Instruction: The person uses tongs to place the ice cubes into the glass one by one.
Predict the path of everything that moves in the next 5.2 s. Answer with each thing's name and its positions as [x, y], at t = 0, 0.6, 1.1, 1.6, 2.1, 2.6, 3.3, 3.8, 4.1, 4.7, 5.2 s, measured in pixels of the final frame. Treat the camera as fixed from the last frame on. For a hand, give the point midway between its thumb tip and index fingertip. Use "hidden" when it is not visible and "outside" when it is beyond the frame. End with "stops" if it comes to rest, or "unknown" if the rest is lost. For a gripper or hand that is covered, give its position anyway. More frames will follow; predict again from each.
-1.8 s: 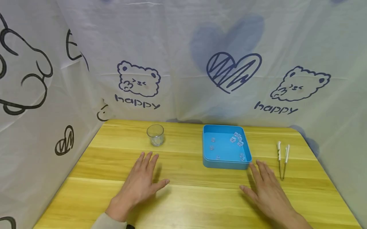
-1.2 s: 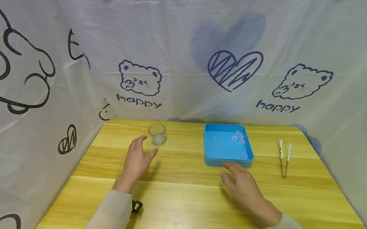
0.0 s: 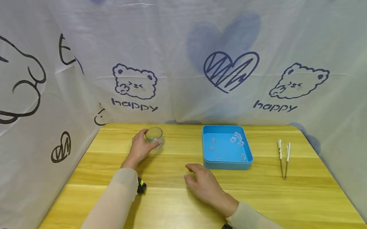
clear drinking glass: [154, 137] [159, 143] [170, 152] [179, 158] [189, 167] [195, 174] [205, 178] stops
left hand: [154, 134] [159, 139] [170, 148] [179, 154] [188, 162] [194, 168] [203, 172] stops
right hand: [184, 167] [183, 164] [185, 163] [188, 164] [196, 172] [203, 179] [213, 181] [212, 181] [214, 180] [217, 176] [226, 167]

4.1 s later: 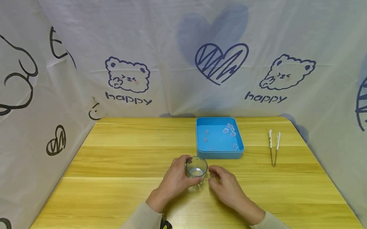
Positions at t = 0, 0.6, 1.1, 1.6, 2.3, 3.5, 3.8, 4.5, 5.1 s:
right hand: [207, 169] [210, 166] [218, 157] [227, 154] [251, 141] [266, 152] stops

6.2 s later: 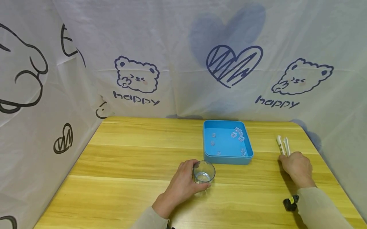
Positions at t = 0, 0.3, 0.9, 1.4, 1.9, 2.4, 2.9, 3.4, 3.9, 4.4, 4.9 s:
white-tipped metal tongs: [286, 153] [286, 153] [285, 153] [285, 151] [281, 146] [273, 139] [256, 137] [245, 140] [240, 142] [238, 145] [234, 145]
right hand: [278, 158] [278, 158] [278, 158] [277, 157] [275, 150] [268, 144] [254, 141] [246, 143] [241, 145] [240, 149] [236, 150]

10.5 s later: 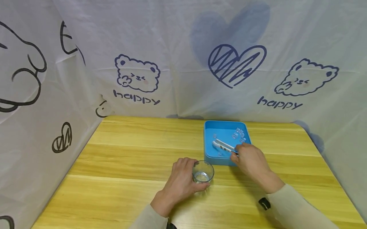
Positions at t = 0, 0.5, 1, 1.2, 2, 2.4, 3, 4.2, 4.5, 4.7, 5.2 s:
white-tipped metal tongs: [228, 148] [233, 149] [232, 158] [226, 164] [223, 176] [224, 176] [225, 173] [241, 150] [239, 153] [237, 153] [236, 149]
clear ice cube: [215, 142] [218, 141] [213, 149] [207, 156] [202, 169] [200, 178] stops
right hand: [233, 154] [239, 156] [238, 162] [233, 169] [228, 179] [228, 178] [229, 176] [249, 153] [246, 154] [244, 154] [242, 152]

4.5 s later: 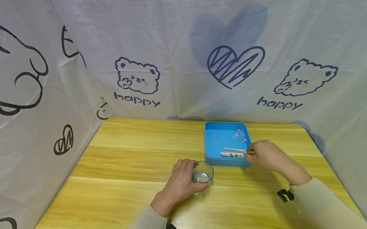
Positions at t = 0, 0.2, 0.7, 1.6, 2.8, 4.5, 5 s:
clear ice cube: [220, 156] hidden hidden hidden hidden [220, 147] [220, 148]

